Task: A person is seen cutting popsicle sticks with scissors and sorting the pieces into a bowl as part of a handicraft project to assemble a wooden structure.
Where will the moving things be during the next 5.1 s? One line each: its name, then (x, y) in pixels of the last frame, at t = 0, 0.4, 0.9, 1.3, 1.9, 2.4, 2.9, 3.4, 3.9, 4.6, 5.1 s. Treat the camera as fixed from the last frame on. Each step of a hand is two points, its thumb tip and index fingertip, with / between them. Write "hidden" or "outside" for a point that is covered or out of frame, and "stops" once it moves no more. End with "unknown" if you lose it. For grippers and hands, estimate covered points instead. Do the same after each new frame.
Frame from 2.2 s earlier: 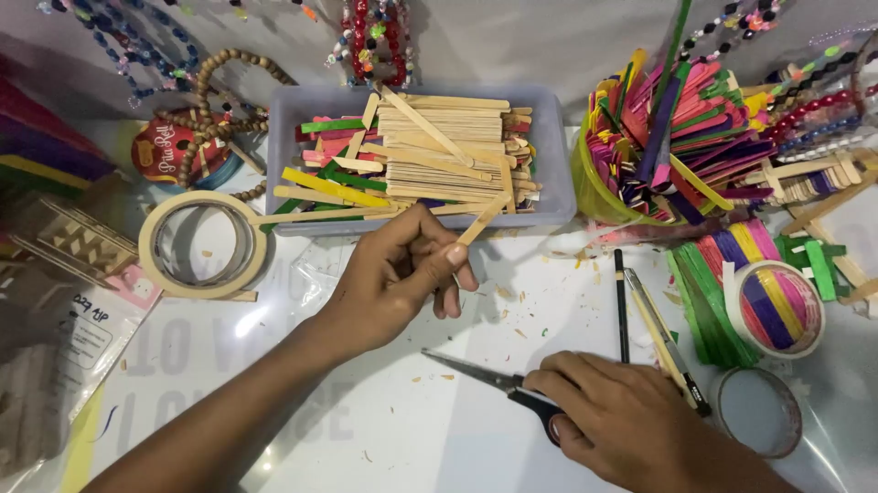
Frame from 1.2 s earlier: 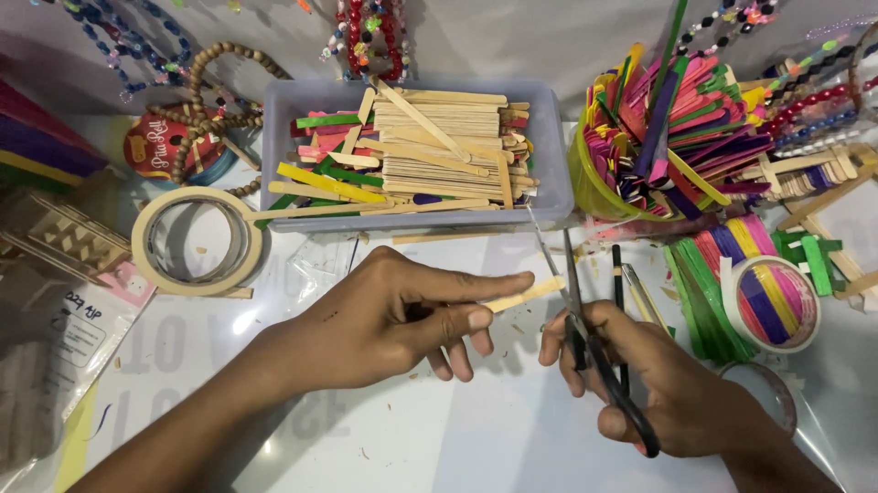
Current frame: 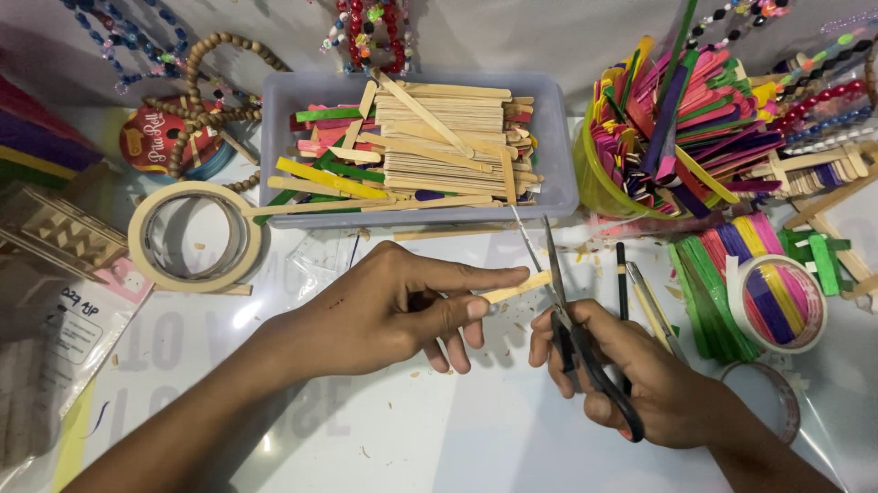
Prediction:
black-handled scissors: (565, 318) (564, 317) (554, 322) (554, 323) (546, 324) (544, 325) (526, 339) (519, 348) (525, 352) (519, 354) (580, 342)
plain popsicle stick: (513, 288) (511, 290) (505, 294) (505, 294) (501, 298) (502, 303) (489, 317) (482, 322) (486, 331) (481, 327) (444, 285)
left hand: (484, 309)/(529, 280) (482, 310)/(528, 282) (479, 314)/(521, 286) (475, 313)/(520, 287) (470, 318)/(518, 295) (468, 319)/(519, 296) (459, 326)/(506, 312) (458, 330)/(499, 321) (454, 343)/(501, 328) (453, 334)/(498, 327) (415, 296)/(424, 311)
right hand: (580, 392)/(535, 331) (581, 388)/(535, 330) (554, 381)/(527, 337) (555, 364)/(526, 336) (548, 404)/(520, 338) (549, 312)/(520, 332) (525, 410)/(499, 363) (510, 414)/(497, 381) (528, 415)/(499, 384) (517, 406)/(504, 391) (592, 422)/(578, 336)

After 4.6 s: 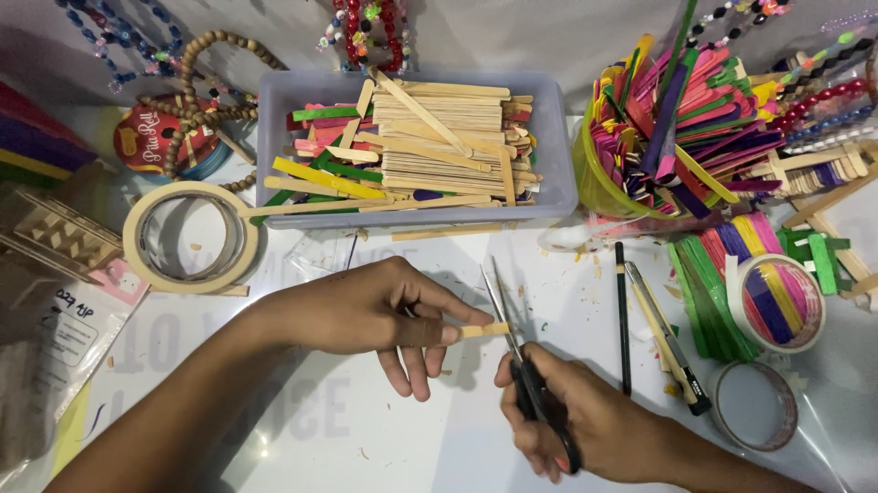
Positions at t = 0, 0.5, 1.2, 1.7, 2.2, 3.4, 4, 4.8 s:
black-handled scissors: (519, 356) (579, 344) (531, 388) stops
plain popsicle stick: (480, 330) (441, 290) (528, 357) (472, 256) (459, 249) (528, 351) (519, 362) (480, 285)
plain popsicle stick: hidden hidden (524, 342) (522, 321) (527, 311) (525, 281) (525, 281) (535, 288)
left hand: (452, 337)/(497, 330) (414, 299)/(422, 314) (500, 358)/(500, 359) (437, 260)/(452, 246) (418, 262)/(430, 253) (495, 359)/(497, 350) (495, 373)/(501, 356) (482, 314)/(490, 295)
right hand: (516, 408)/(503, 394) (592, 424)/(577, 338) (544, 370)/(543, 310) (574, 333)/(579, 324) (581, 328)/(592, 322) (546, 369)/(545, 310) (546, 359)/(545, 355) (558, 338)/(564, 343)

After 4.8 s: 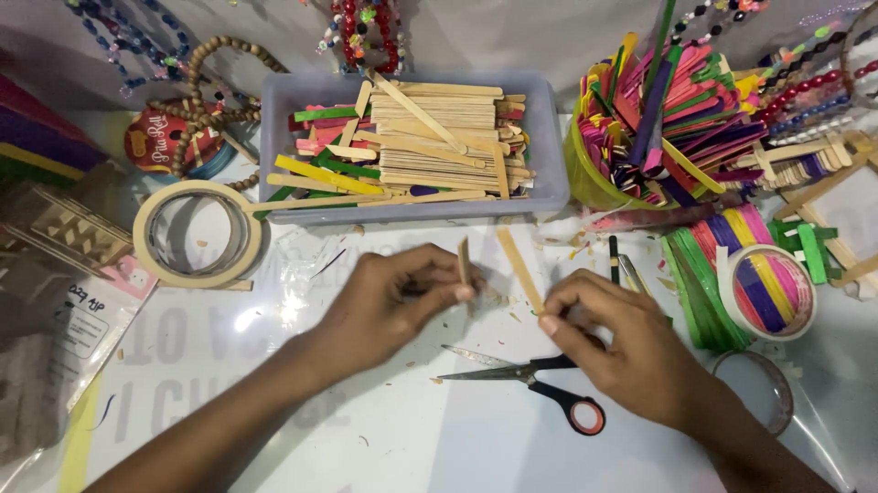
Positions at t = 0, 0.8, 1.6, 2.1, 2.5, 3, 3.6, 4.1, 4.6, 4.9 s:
plain popsicle stick: (464, 263) (434, 297) (243, 407) stops
plain popsicle stick: (521, 271) hidden (199, 382) stops
small white glue bottle: (569, 229) (569, 229) (564, 275) (404, 329) (410, 313) (698, 273) (694, 213) (713, 207) stops
dark pencil: (615, 263) (615, 263) (615, 263) (615, 263) (615, 263) (615, 263) (615, 263) (615, 263) (615, 263) (639, 341)
utility knife: (634, 277) (634, 277) (634, 277) (634, 277) (634, 277) (634, 277) (634, 277) (634, 277) (628, 291) (636, 341)
left hand: (471, 297)/(479, 279) (418, 331)/(425, 308) (346, 398)/(352, 329) (421, 364)/(416, 319) (432, 346)/(427, 321) (701, 304)/(705, 263) (525, 359)/(535, 307) (523, 361)/(534, 308) (519, 398)/(522, 348) (506, 379)/(497, 366)
right hand: (547, 322)/(553, 328) (566, 336)/(564, 297) (551, 295)/(550, 264) (534, 370)/(539, 293) (602, 338)/(604, 292) (691, 294)/(705, 268) (715, 205)/(720, 210) (744, 198)/(779, 172) (606, 343)/(624, 288) (629, 356)/(628, 320)

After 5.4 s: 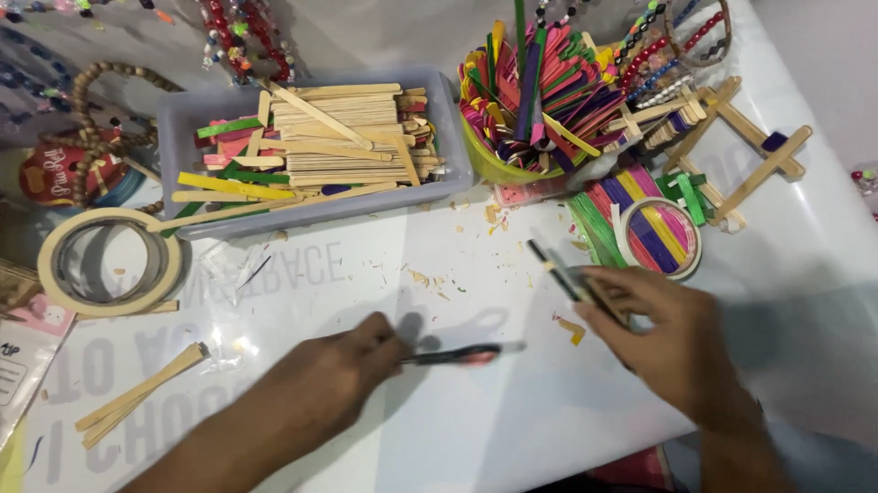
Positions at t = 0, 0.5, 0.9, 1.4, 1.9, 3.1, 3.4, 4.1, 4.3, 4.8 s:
black-handled scissors: (428, 359) (284, 346) (194, 370) (199, 377) (232, 369) (269, 402) (261, 406) (250, 423) stops
dark pencil: (567, 285) (652, 194) (655, 230) stops
utility knife: (593, 292) (666, 211) (672, 245) stops
clear plastic wrapper: (239, 277) (239, 277) (239, 277) (239, 277) (239, 277) (254, 291) (310, 303) (566, 236) (662, 201) (663, 198)
pile of wood shavings: (429, 281) (429, 281) (429, 281) (429, 281) (423, 279) (357, 265) (346, 264) (395, 293) stops
left hand: (372, 370)/(419, 324) (263, 380)/(277, 346) (180, 394)/(181, 395) (184, 410)/(189, 392) (218, 404)/(220, 372) (274, 416)/(287, 390) (258, 399)/(258, 383) (316, 332)/(315, 323) (318, 331)/(314, 314) (312, 367)/(338, 349)
right hand: (579, 315)/(583, 266) (653, 219)/(663, 167) (522, 329)/(565, 258) (495, 277)/(536, 209) (433, 277)/(462, 202) (292, 348)/(259, 314) (360, 337)/(341, 345) (601, 277)/(593, 260) (685, 239)/(685, 216) (480, 334)/(459, 282)

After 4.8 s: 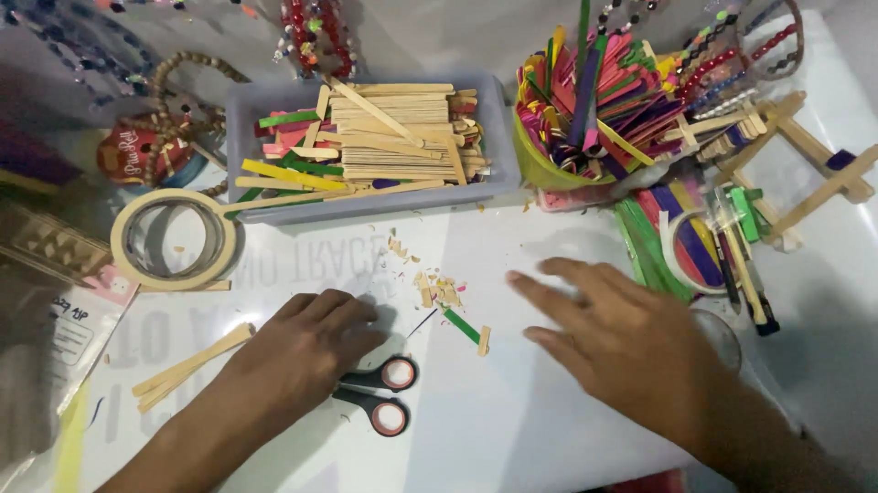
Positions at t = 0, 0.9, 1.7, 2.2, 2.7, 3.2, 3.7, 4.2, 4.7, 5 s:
clear plastic strip: hidden (348, 335) (582, 269) (597, 273) (595, 288) (592, 301) (500, 260) (463, 212) (377, 220) (383, 273)
plain popsicle stick: (207, 285) (207, 285) (295, 191) (355, 126) stops
green stick offcut: (462, 326) (462, 326) (462, 326) (462, 326) (462, 326) (462, 326) (450, 304) (433, 304) stops
pile of wood shavings: (438, 289) (438, 289) (438, 289) (438, 289) (438, 289) (438, 289) (456, 293) (441, 285) (419, 291) (421, 288)
left hand: (355, 352)/(379, 337) (341, 442)/(344, 413) (239, 276)/(270, 257) (275, 181)/(313, 142) (412, 390)/(408, 381) (392, 321)/(386, 259) (448, 314)/(451, 257) (368, 304)/(353, 237) (315, 284)/(309, 246) (213, 278)/(192, 270)
right hand: (527, 332)/(511, 279) (382, 325)/(373, 309) (601, 312)/(597, 254) (610, 302)/(613, 276) (557, 395)/(554, 395) (590, 329)/(597, 298) (501, 281)/(495, 228) (494, 208)/(485, 224) (407, 222)/(392, 219) (440, 270)/(399, 271)

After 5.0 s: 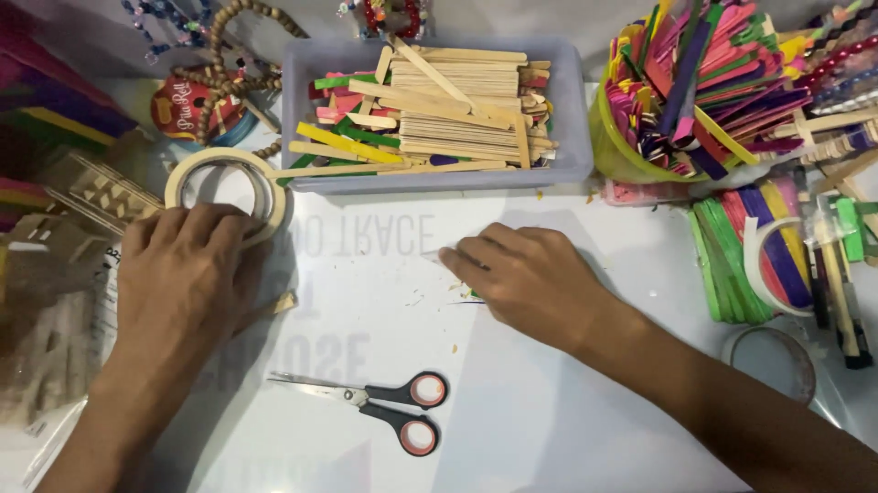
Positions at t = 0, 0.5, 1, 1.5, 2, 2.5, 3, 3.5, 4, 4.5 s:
masking tape roll: (225, 196) (263, 286) (164, 348) (57, 300) (246, 216) (239, 217) stops
thin tape ring: (224, 196) (224, 196) (224, 196) (277, 287) (474, 83) (482, 100) stops
clear plastic strip: (434, 256) (461, 231) (496, 230) stops
long plain popsicle stick: (342, 170) (342, 170) (342, 170) (342, 170) (342, 170) (342, 170) (419, 227) (422, 236) (522, 303) (500, 305)
green stick offcut: (473, 293) (473, 293) (473, 293) (473, 293) (473, 293) (473, 293) (501, 299) (507, 300) stops
left hand: (258, 243)/(238, 232) (248, 348)/(252, 318) (173, 409)/(160, 397) (105, 367)/(81, 341) (266, 272)/(257, 249) (292, 298)/(296, 271) (410, 265)/(415, 249) (382, 235)/(375, 238) (500, 291)/(510, 273) (451, 141)/(454, 108)
right hand: (491, 258)/(448, 255) (505, 234)/(454, 228) (322, 265)/(273, 242) (371, 318)/(317, 324) (480, 127)/(501, 125) (487, 338)/(480, 291) (504, 313)/(504, 296) (538, 299)/(534, 290) (649, 269)/(654, 246) (617, 204)/(640, 150)

